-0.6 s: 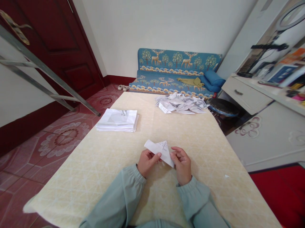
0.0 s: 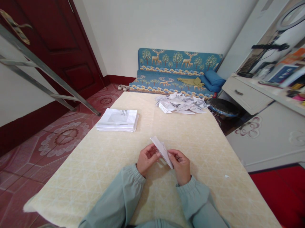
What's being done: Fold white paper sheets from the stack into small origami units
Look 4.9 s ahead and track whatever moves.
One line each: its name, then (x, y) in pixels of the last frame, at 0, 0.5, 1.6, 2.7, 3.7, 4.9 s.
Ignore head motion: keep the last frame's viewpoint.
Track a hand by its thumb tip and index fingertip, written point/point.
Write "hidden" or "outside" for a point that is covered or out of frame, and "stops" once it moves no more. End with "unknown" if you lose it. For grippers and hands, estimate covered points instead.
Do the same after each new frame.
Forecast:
folded white paper origami piece: (162, 152) (160, 152) (163, 155) (159, 162) (175, 161) (163, 147)
left hand: (161, 155)/(161, 145) (160, 155)/(157, 141) (157, 156)/(160, 148) (157, 156)/(159, 150) (159, 161)/(173, 160) (163, 141)/(164, 144)
right hand: (169, 154)/(168, 152) (169, 155)/(167, 152) (166, 159)/(166, 162) (166, 165)/(162, 160) (176, 155)/(178, 156) (169, 138)/(166, 138)

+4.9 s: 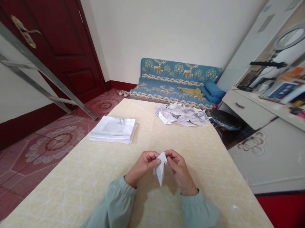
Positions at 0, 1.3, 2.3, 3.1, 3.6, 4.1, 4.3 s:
folded white paper origami piece: (161, 167) (164, 176) (163, 178) (162, 171) (163, 172) stops
right hand: (168, 156)/(165, 156) (165, 163)/(167, 169) (164, 163)/(161, 162) (166, 163)/(164, 164) (167, 163)/(164, 165) (165, 163)/(163, 165) (163, 163)/(162, 165)

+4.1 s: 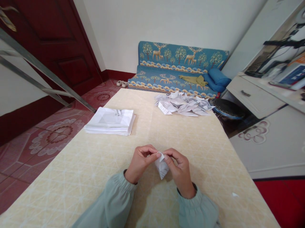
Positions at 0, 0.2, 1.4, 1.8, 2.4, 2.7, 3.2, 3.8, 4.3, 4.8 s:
folded white paper origami piece: (162, 165) (161, 167) (161, 161) (161, 146) (150, 154) (150, 157) (160, 168) (159, 169) (156, 172) (161, 174)
left hand: (161, 154)/(159, 157) (161, 155)/(159, 156) (160, 154)/(158, 158) (151, 146)/(153, 148) (150, 143)/(152, 139) (153, 146)/(157, 143) (159, 154)/(159, 140) (158, 155)/(156, 155) stops
right hand: (165, 156)/(163, 158) (163, 156)/(162, 158) (161, 156)/(161, 160) (163, 161)/(158, 162) (154, 168)/(149, 170) (157, 164)/(158, 158) (168, 157)/(165, 155) (167, 159)/(163, 154) (164, 162)/(160, 162) (162, 158)/(160, 159)

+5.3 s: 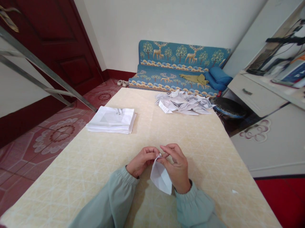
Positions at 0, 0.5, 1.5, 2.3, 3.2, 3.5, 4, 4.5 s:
folded white paper origami piece: (161, 175) (162, 174) (167, 163) (162, 157) (161, 157) (159, 154) (160, 151) (160, 155)
left hand: (160, 155)/(159, 158) (163, 153)/(163, 152) (160, 155)/(165, 155) (160, 152)/(156, 154) (161, 152)/(158, 153) (158, 148)/(153, 149) (157, 147)/(152, 149) (157, 148)/(156, 146)
right hand: (159, 157)/(161, 148) (162, 155)/(161, 156) (168, 151)/(169, 149) (171, 150)/(169, 147) (166, 153)/(167, 153) (164, 152)/(166, 150) (167, 149)/(168, 153) (167, 151)/(167, 154)

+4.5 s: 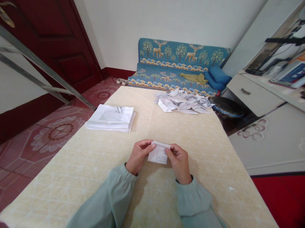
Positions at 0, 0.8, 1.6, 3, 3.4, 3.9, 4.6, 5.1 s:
folded white paper origami piece: (159, 153) (155, 168) (163, 150) (162, 158) (157, 146) (158, 152) (157, 151) (159, 149)
left hand: (156, 146)/(155, 144) (158, 148)/(153, 155) (165, 155)/(165, 153) (164, 158)/(166, 153) (160, 150)/(159, 147) (160, 149)/(158, 151) (160, 150)/(157, 152) (155, 145)/(155, 140)
right hand: (166, 149)/(166, 152) (158, 155)/(157, 165) (170, 146)/(169, 152) (166, 149)/(167, 157) (169, 146)/(164, 150) (162, 150)/(162, 155) (165, 147)/(163, 150) (167, 146)/(168, 145)

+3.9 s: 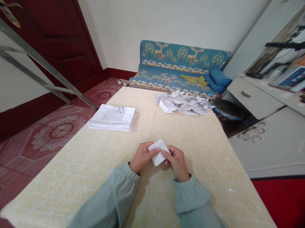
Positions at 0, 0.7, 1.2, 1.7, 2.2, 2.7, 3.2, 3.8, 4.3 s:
left hand: (161, 149)/(159, 151) (161, 151)/(158, 152) (156, 145)/(156, 141) (159, 156)/(164, 149) (154, 153)/(160, 152) (156, 155)/(157, 154) (156, 148)/(155, 149) stops
right hand: (163, 150)/(163, 155) (166, 147)/(164, 150) (168, 147)/(168, 146) (171, 145)/(170, 146) (161, 153)/(162, 149) (162, 155)/(160, 156) (163, 150)/(164, 153) stops

